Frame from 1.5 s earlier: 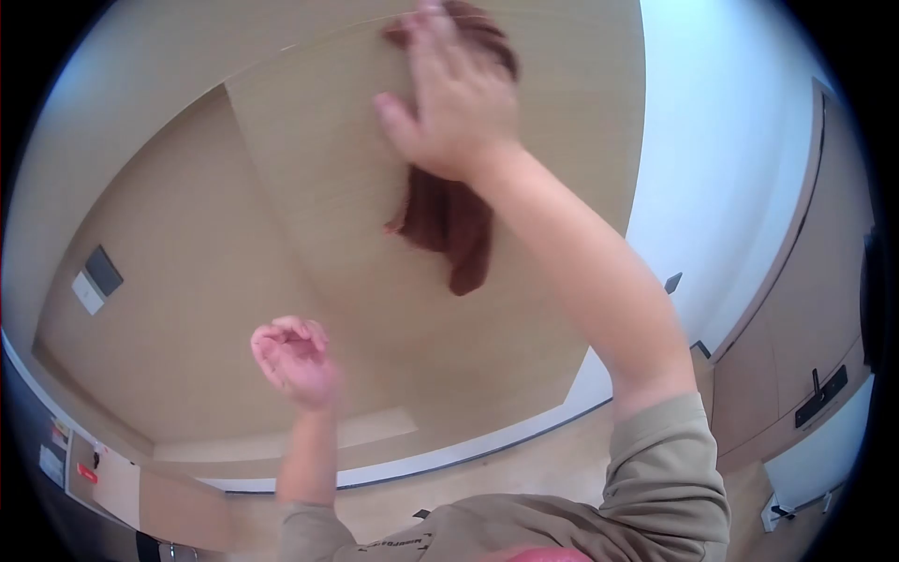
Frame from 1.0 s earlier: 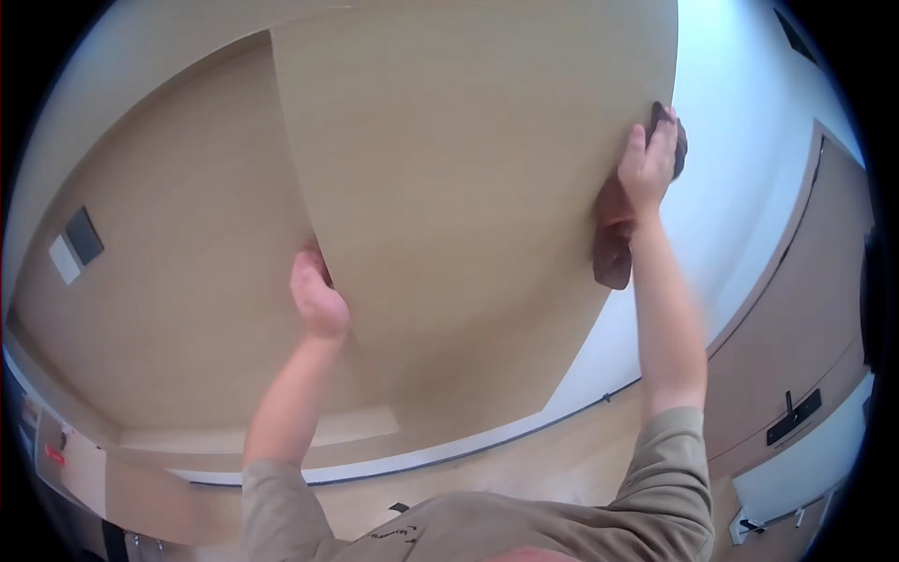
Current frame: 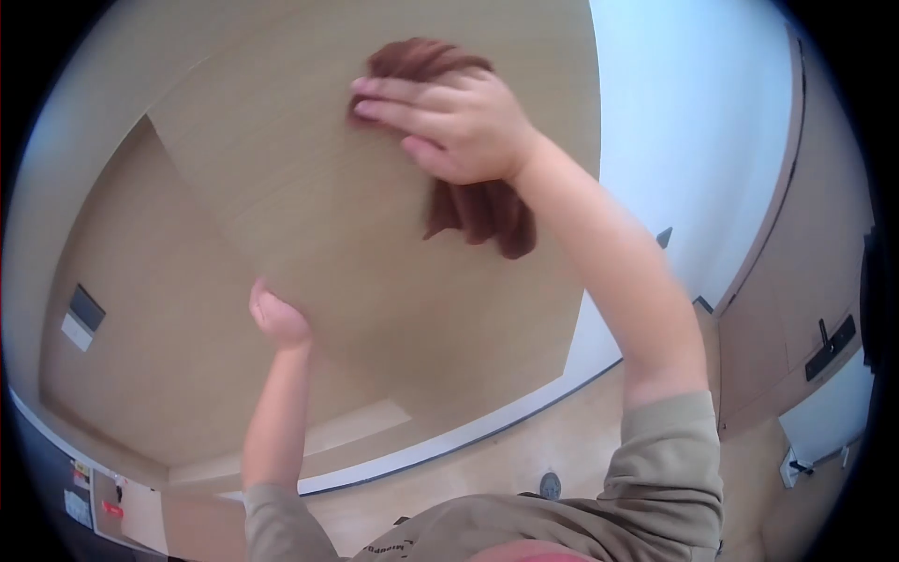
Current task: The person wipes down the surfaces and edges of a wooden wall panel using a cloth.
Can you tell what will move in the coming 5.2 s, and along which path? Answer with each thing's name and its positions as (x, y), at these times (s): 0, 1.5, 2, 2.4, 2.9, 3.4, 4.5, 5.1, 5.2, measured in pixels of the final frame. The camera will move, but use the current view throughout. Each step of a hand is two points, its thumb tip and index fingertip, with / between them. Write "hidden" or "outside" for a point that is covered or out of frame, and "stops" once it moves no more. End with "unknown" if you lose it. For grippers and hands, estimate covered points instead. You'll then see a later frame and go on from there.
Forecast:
brown cloth: (457, 133) (232, 257) (468, 145) (557, 132) (334, 224) (536, 162) (317, 272) (597, 198) (598, 199)
left hand: (259, 286)/(267, 266) (311, 370)/(326, 379) (275, 333)/(290, 327) (256, 331)/(270, 328) (314, 314)/(320, 297) (305, 293)/(315, 286) (311, 321)/(317, 298) (292, 310)/(295, 298) (295, 313)/(296, 303)
right hand: (407, 140)/(367, 119) (207, 294)/(162, 249) (421, 169)/(395, 99) (515, 106)/(533, 36) (288, 254)/(284, 164) (488, 165)/(497, 86) (289, 305)/(263, 254) (567, 211)/(559, 168) (570, 215)/(566, 167)

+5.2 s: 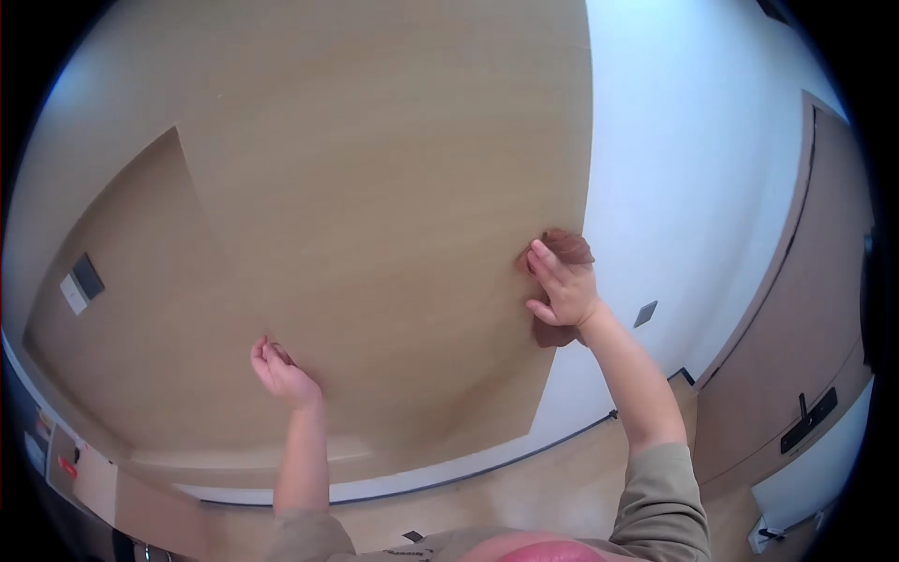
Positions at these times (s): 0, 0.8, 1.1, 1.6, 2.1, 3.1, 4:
brown cloth: (558, 285) (308, 378) (408, 361) (513, 358) (343, 398) (405, 403) (516, 401)
left hand: (263, 346)/(265, 337) (242, 347)/(252, 335) (245, 315)/(250, 302) (247, 308)/(246, 296) (250, 307)/(251, 296) (243, 313)/(243, 296) (227, 323)/(221, 315)
right hand: (529, 298)/(529, 252) (286, 394)/(268, 359) (389, 368)/(373, 338) (526, 327)/(553, 294) (322, 414)/(311, 392) (371, 413)/(384, 385) (516, 389)/(516, 374)

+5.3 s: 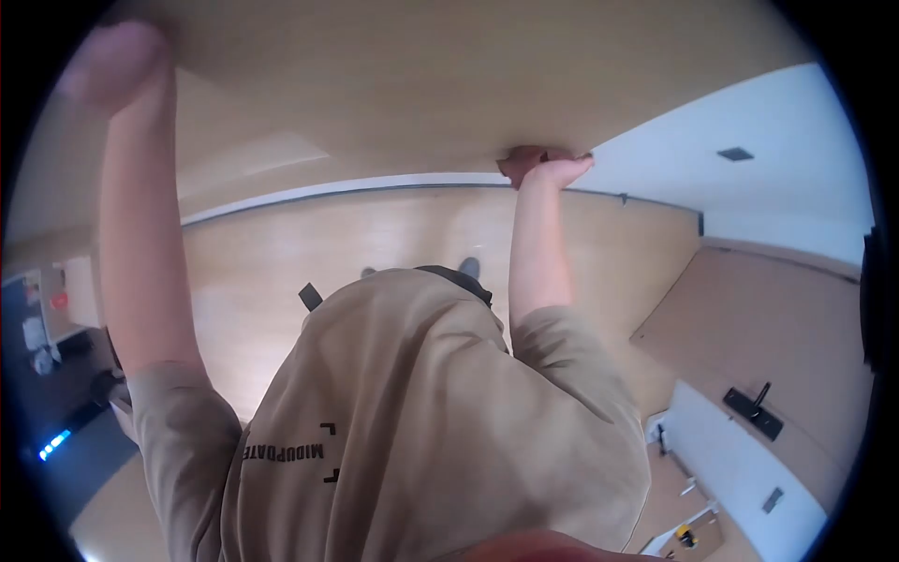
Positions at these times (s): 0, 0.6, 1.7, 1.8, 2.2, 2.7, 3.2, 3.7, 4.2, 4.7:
brown cloth: (531, 160) (468, 162) (298, 284) (305, 284) (367, 280) (488, 293) (568, 222) (569, 178) (556, 155) (718, 23)
right hand: (593, 156)/(571, 132) (480, 152)/(478, 150) (340, 275)/(346, 270) (355, 274)/(355, 268) (430, 242)/(432, 218) (506, 282)/(473, 262) (593, 217)/(571, 194) (581, 167)/(574, 163) (561, 137)/(547, 136) (700, 69)/(739, 27)

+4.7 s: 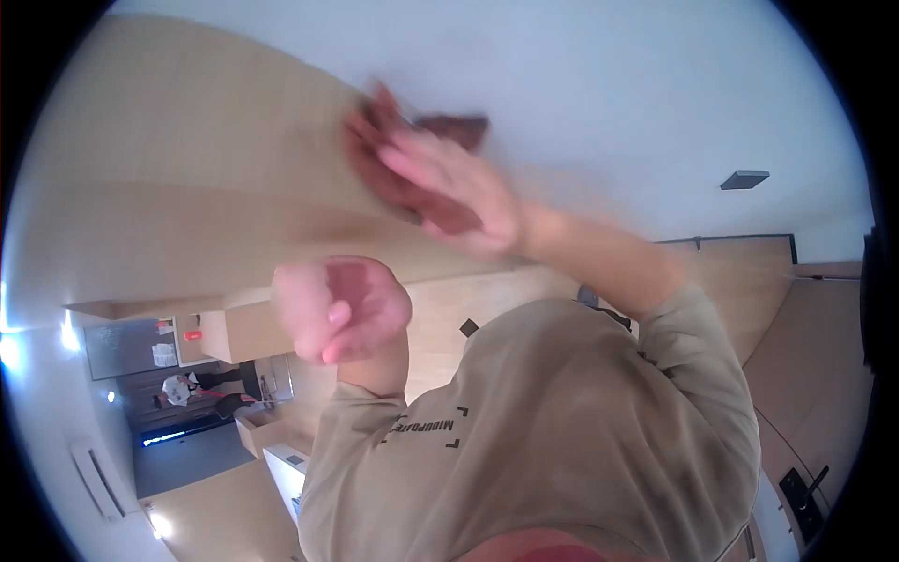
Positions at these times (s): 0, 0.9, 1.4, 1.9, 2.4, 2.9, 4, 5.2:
brown cloth: (405, 157) (487, 218) (458, 198) (423, 184) (398, 175) (165, 85) (393, 231) (234, 306)
left hand: (330, 349)/(343, 301) (293, 273)/(312, 233) (274, 208)/(287, 180) (331, 173)/(334, 169) (313, 185)/(317, 180) (309, 164)/(303, 159) (320, 230)/(320, 222) (228, 322)/(229, 326)
right hand: (429, 221)/(401, 152) (487, 203)/(476, 208) (448, 189)/(447, 184) (181, 104)/(159, 85) (400, 198)/(392, 172) (166, 101)/(157, 90) (379, 209)/(379, 216) (226, 295)/(230, 307)

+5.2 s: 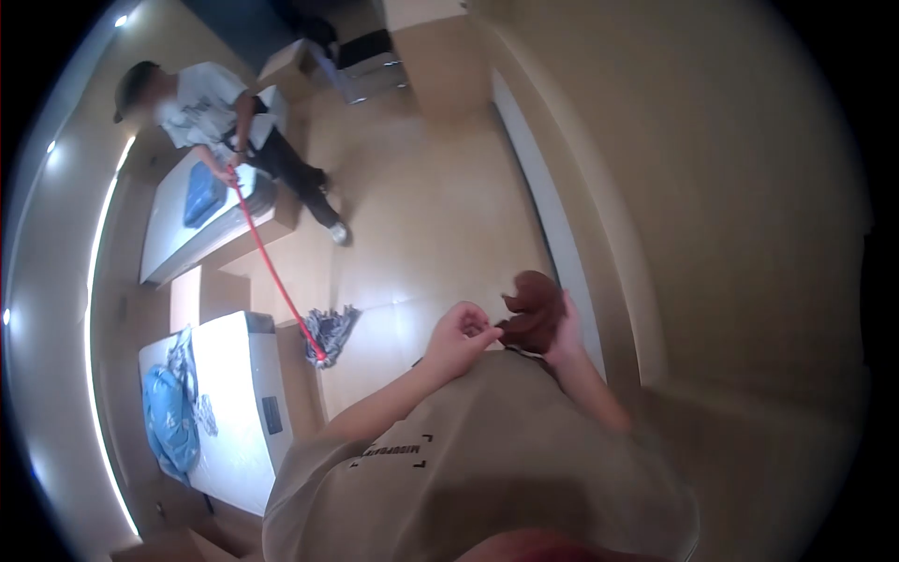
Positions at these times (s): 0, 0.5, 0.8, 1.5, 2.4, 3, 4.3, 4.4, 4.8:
brown cloth: (534, 312) (531, 211) (509, 172) (429, 49) (415, 14) (431, 7) (443, 0) stops
small white strip: hidden hidden hidden (421, 30) outside outside (445, 3) stops
left hand: (498, 332)/(486, 321) (510, 199)/(496, 190) (489, 159)/(482, 142) (422, 47)/(423, 47) (409, 11)/(407, 10) outside (445, 9)/(446, 10) (444, 8)/(445, 10) (449, 14)/(450, 15)
right hand: (567, 284)/(531, 277) (526, 192)/(532, 192) (485, 154)/(494, 160) (433, 36)/(431, 41) (418, 8)/(414, 11) outside/(442, 1) outside stops

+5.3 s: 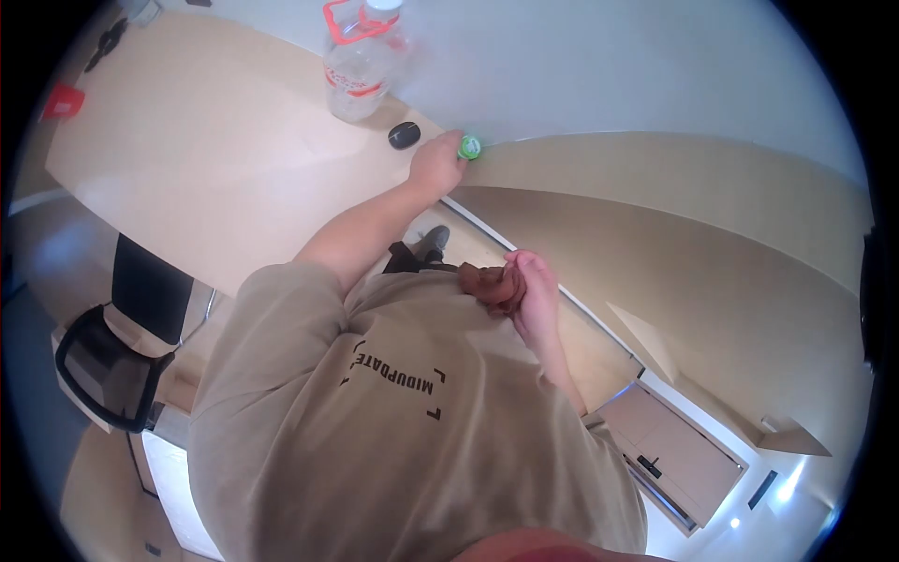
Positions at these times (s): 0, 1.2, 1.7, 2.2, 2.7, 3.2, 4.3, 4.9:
brown cloth: (493, 285) (478, 235) (463, 152) (469, 152) (558, 143) (507, 143) (461, 169) (474, 166)
small green bottle: (466, 148) (436, 131) stops
left hand: (462, 159)/(460, 135) (479, 220)/(485, 203) (456, 163)/(457, 151) (475, 160)/(479, 157) (557, 178)/(561, 156) (515, 167)/(519, 150) (484, 175)/(464, 188) (492, 183)/(490, 177)
right hand: (522, 257)/(508, 256) (509, 243)/(508, 219) (624, 298)/(616, 296) (620, 302)/(613, 303) (616, 303)/(610, 306) (586, 280)/(588, 277) (616, 305)/(606, 296) (615, 304)/(603, 301)

